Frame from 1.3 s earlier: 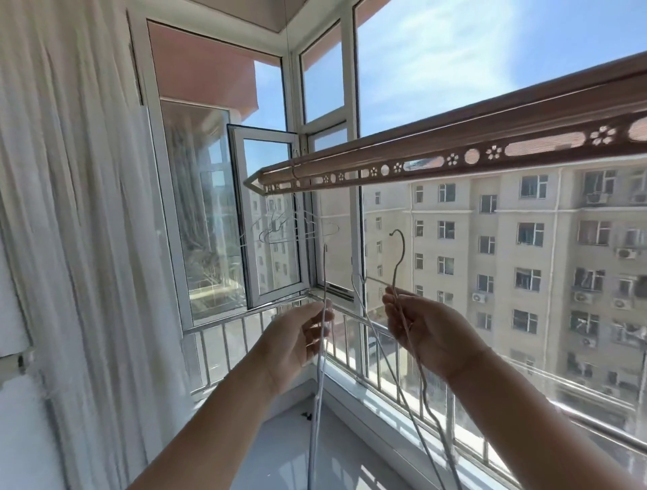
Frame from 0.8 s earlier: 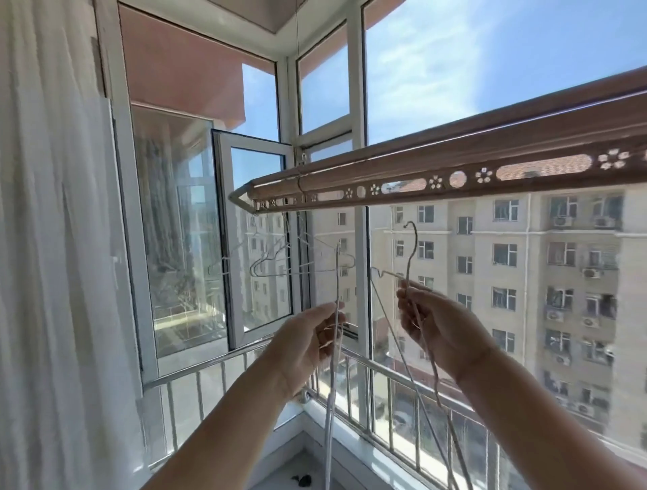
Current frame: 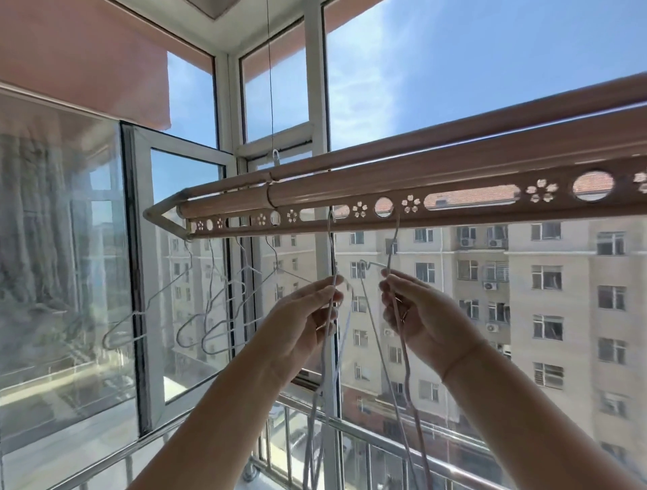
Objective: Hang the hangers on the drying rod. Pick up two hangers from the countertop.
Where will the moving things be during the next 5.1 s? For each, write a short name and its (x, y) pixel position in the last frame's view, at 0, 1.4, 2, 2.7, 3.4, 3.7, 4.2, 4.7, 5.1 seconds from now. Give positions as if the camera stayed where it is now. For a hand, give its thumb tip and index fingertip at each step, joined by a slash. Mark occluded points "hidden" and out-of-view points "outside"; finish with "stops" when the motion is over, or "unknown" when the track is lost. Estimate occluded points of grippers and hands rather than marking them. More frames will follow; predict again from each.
lavender wire hanger: (329, 349) (292, 336) (292, 336) hidden hidden hidden hidden hidden hidden
pale pink wire hanger: (396, 359) (412, 364) (386, 340) hidden hidden hidden hidden hidden hidden
left hand: (333, 296)/(347, 285) (317, 308)/(337, 312) outside unknown
right hand: (382, 283)/(375, 271) (406, 309)/(398, 309) outside unknown

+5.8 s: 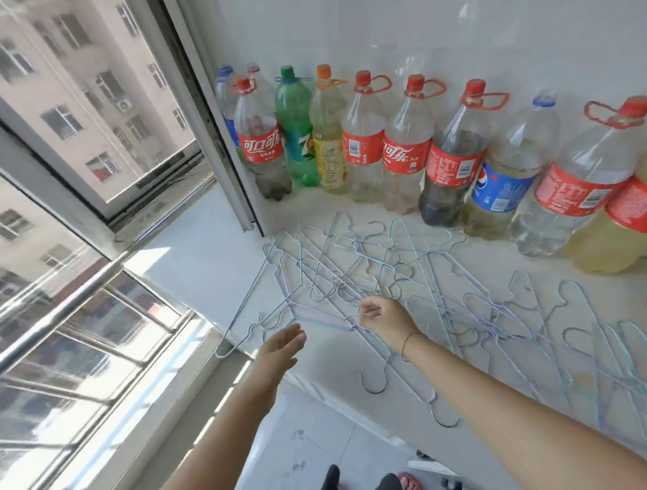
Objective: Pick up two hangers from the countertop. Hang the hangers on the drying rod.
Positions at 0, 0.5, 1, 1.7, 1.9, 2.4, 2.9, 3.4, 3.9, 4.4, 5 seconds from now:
pale teal wire hanger: (255, 301) (255, 301) (260, 293) (263, 300) (261, 305) (267, 310) (263, 317) (220, 354) outside hidden hidden
light blue wire hanger: hidden (389, 246) (389, 246) (399, 246) (399, 246) (403, 240) (391, 246) (329, 316) outside hidden hidden
left hand: (309, 337)/(303, 324) (276, 294)/(276, 290) (283, 285)/(285, 291) (271, 263)/(276, 262) (270, 267)/(277, 265) (275, 272)/(280, 271) (265, 267)/(275, 263) (199, 324)/(212, 305) outside unknown
right hand: (358, 319)/(357, 306) (336, 300)/(335, 292) (347, 293)/(347, 286) (399, 270)/(393, 260) (395, 271)/(390, 263) (391, 259)/(394, 258) (377, 237)/(372, 239) (288, 281)/(276, 272) outside unknown

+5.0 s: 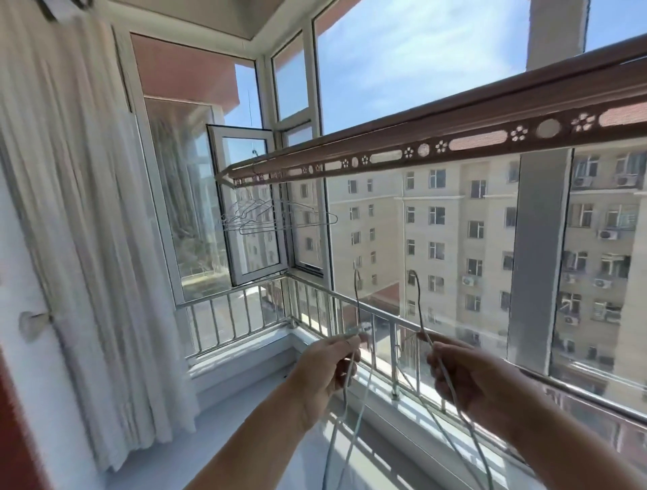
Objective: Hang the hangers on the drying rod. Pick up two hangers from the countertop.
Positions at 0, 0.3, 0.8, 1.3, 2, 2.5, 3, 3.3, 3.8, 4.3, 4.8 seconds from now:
pale teal wire hanger: (350, 399) (312, 326) (286, 259) (276, 223) (284, 218) (291, 215) (291, 215) hidden hidden hidden hidden
light blue wire hanger: (440, 394) (366, 310) (328, 245) (312, 218) (310, 220) (325, 221) (321, 221) (321, 221) hidden hidden hidden
left hand: (356, 344)/(370, 344) (320, 291)/(330, 292) (293, 233)/(303, 232) (285, 201)/(294, 199) (294, 203)/(300, 202) (291, 229)/(297, 230) (349, 275)/(358, 269) (386, 300)/(406, 289) (551, 450)/(594, 430) outside unknown
right hand: (430, 355)/(411, 337) (363, 287)/(351, 277) (323, 230)/(319, 225) (309, 200)/(309, 196) (309, 203)/(309, 200) (326, 221)/(325, 222) (364, 265)/(384, 253) (412, 298)/(442, 281) (618, 468)/outside unknown

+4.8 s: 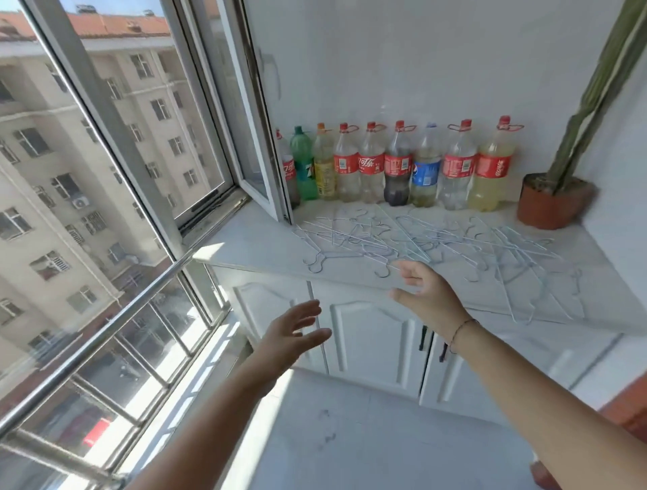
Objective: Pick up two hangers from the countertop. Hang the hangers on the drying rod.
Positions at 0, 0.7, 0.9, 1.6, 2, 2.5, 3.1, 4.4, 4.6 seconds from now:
pink wire hanger: hidden hidden (348, 230) (348, 230) (346, 230) (344, 225) (340, 229) (308, 270) (285, 304)
mint green wire hanger: hidden hidden (390, 220) (390, 220) (390, 220) (390, 220) (391, 223) (349, 230) (329, 257)
left hand: (332, 332)/(322, 302) (350, 239)/(342, 232) (352, 229)/(345, 226) (345, 243)/(340, 249) (339, 233)/(341, 234) (339, 212)/(341, 213) (338, 208)/(338, 211) (303, 241)/(302, 236) (282, 271)/(278, 262)
right hand: (389, 290)/(393, 263) (382, 232)/(380, 227) (379, 230)/(378, 227) (363, 238)/(361, 237) (366, 233)/(364, 232) (399, 214)/(397, 214) (374, 234)/(373, 235) (333, 214)/(327, 213) (306, 236)/(298, 236)

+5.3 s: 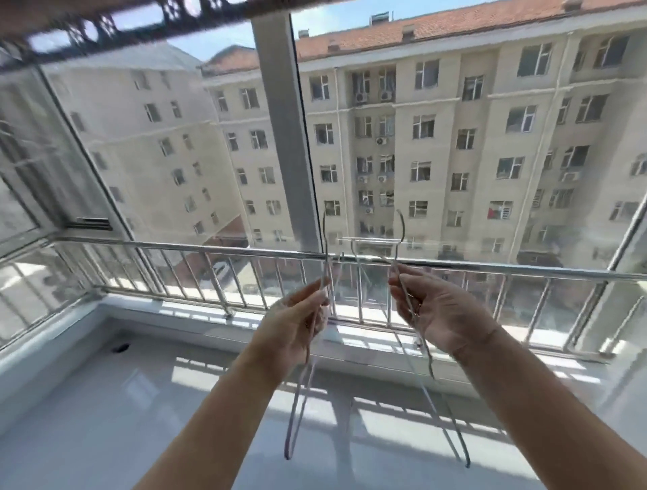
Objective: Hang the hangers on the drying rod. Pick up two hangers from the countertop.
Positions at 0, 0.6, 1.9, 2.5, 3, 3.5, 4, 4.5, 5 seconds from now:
pink wire hanger: (313, 343) (107, 255) (6, 152) (21, 159) (17, 148) hidden hidden hidden hidden
mint green wire hanger: (409, 333) (210, 237) (77, 152) (84, 160) (85, 146) hidden hidden hidden hidden
left hand: (328, 299)/(336, 284) (115, 212)/(133, 207) outside/(14, 114) (4, 147)/(24, 147) (96, 222)/(115, 217) (216, 277)/(243, 257) (391, 391)/(422, 357) (630, 442)/outside outside
right hand: (395, 282)/(387, 268) (185, 201)/(179, 186) (40, 112)/(38, 102) (60, 125)/(54, 127) (125, 198)/(157, 187) (259, 268)/(304, 239) (503, 439)/(574, 421) outside outside

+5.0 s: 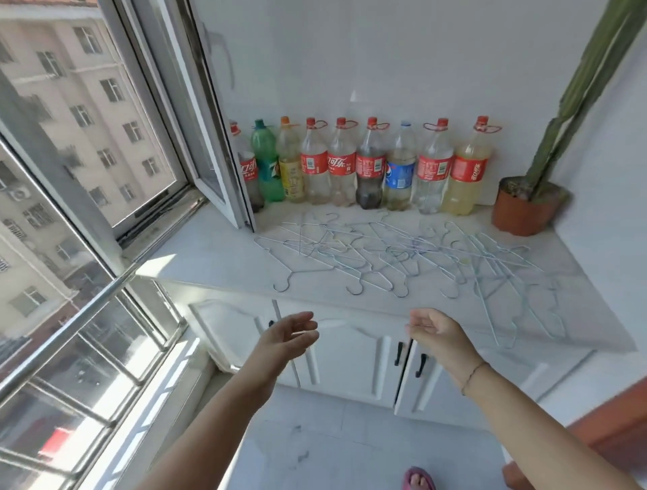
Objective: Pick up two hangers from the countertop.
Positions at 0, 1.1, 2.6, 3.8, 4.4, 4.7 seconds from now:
periwinkle wire hanger: (414, 253) (387, 222) (369, 213) (351, 253) (340, 276) (325, 312)
pale aqua wire hanger: (394, 265) (394, 265) (394, 265) (389, 264) (365, 253) (353, 270)
lilac wire hanger: hidden (435, 259) (436, 237) stops
left hand: (316, 336)/(316, 315) (373, 226)/(369, 226) (360, 214)/(364, 208) (342, 261)/(347, 252) (319, 264)/(328, 258) (294, 292)/(302, 281)
right hand: (406, 327)/(406, 313) (398, 226)/(401, 224) (426, 238)/(423, 236) (403, 276)/(405, 270) (377, 240)/(372, 237) (348, 251)/(336, 249)

